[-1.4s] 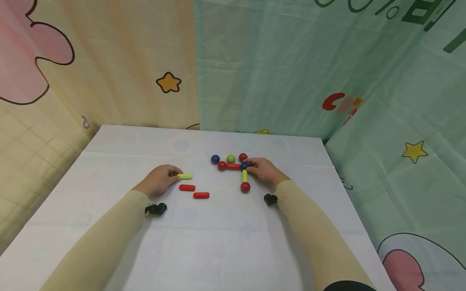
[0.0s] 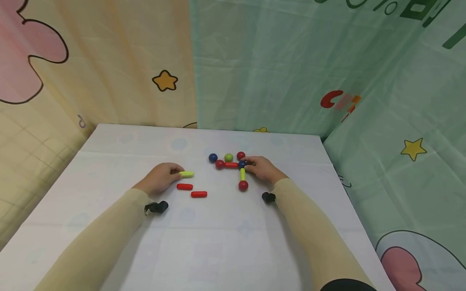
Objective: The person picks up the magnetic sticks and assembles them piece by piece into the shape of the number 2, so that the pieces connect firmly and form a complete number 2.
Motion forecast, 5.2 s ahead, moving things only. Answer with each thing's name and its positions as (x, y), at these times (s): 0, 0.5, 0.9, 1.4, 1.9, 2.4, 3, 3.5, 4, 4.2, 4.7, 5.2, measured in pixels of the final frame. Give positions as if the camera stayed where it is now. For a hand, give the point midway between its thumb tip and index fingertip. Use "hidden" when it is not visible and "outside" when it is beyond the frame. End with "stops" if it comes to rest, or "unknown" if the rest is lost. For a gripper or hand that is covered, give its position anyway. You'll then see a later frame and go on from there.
yellow-green magnetic stick: (186, 174) (199, 173) (210, 175) (221, 178) (227, 181) (230, 184) stops
left hand: (180, 176) (193, 176) (205, 177) (216, 180) (222, 183) (224, 185) stops
right hand: (241, 165) (241, 164) (241, 165) (241, 165) (241, 165) (241, 165) (241, 165) (241, 165) (241, 165) (241, 164) (246, 169) (239, 186)

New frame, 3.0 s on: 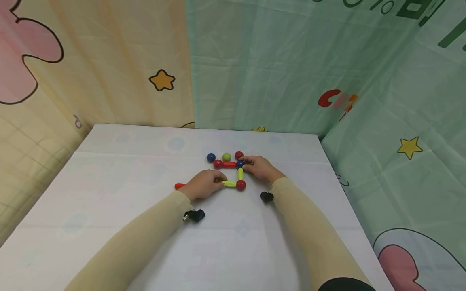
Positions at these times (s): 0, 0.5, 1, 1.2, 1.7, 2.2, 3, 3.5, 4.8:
left hand: (224, 185) (224, 186) (224, 187) (224, 186) (224, 187) (224, 186) (221, 176) (208, 157) (209, 160)
right hand: (239, 165) (239, 164) (239, 164) (240, 164) (244, 168) (237, 185) stops

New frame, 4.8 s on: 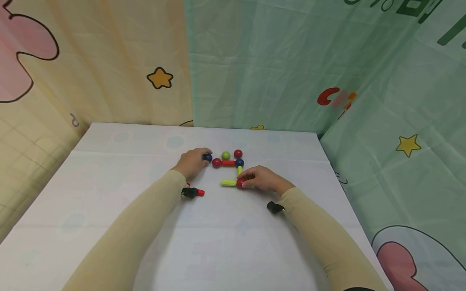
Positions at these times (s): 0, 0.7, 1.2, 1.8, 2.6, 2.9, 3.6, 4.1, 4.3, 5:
blue magnetic ball: (208, 158) (204, 164) (207, 174) (213, 179) stops
left hand: (208, 159) (203, 166) (207, 176) (214, 181) (216, 183) (216, 183) (216, 183) (216, 183) (216, 182) (209, 179)

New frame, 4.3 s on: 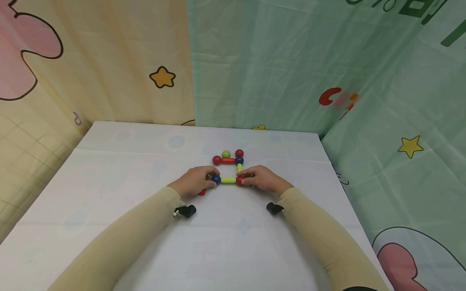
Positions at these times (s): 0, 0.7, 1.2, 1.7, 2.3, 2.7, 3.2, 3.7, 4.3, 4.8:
red magnetic stick: (183, 185) (183, 185) (183, 185) (183, 185) (186, 184) (184, 180) (185, 176) (200, 177) (212, 185) (214, 187)
left hand: (216, 182) (210, 178) (186, 174) (180, 179) (185, 183) (183, 181) (183, 179) (201, 177) (213, 182) (215, 185)

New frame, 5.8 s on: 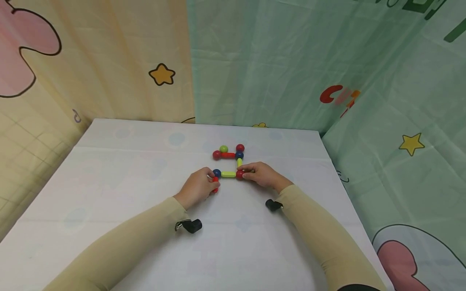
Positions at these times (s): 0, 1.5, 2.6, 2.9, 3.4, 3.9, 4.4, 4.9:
green magnetic ball: (224, 150) (224, 150) (224, 150) (224, 150) (225, 150) (226, 149) (225, 145) (213, 143)
left hand: (215, 184) (214, 184) (212, 151) (219, 149) (224, 149) (225, 150) (223, 145) (211, 143)

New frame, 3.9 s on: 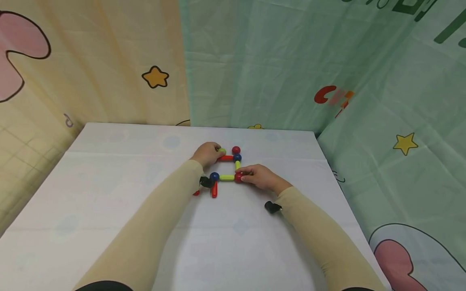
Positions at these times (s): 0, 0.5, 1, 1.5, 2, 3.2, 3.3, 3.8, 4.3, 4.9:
green magnetic ball: (222, 151) (220, 147) (208, 146) (195, 156) (193, 170) (207, 197) (208, 199) (209, 198) stops
left hand: (220, 152) (219, 148) (207, 146) (194, 155) (192, 171) (207, 200) (208, 201) stops
right hand: (237, 177) (237, 177) (238, 174) (226, 170) (213, 175) stops

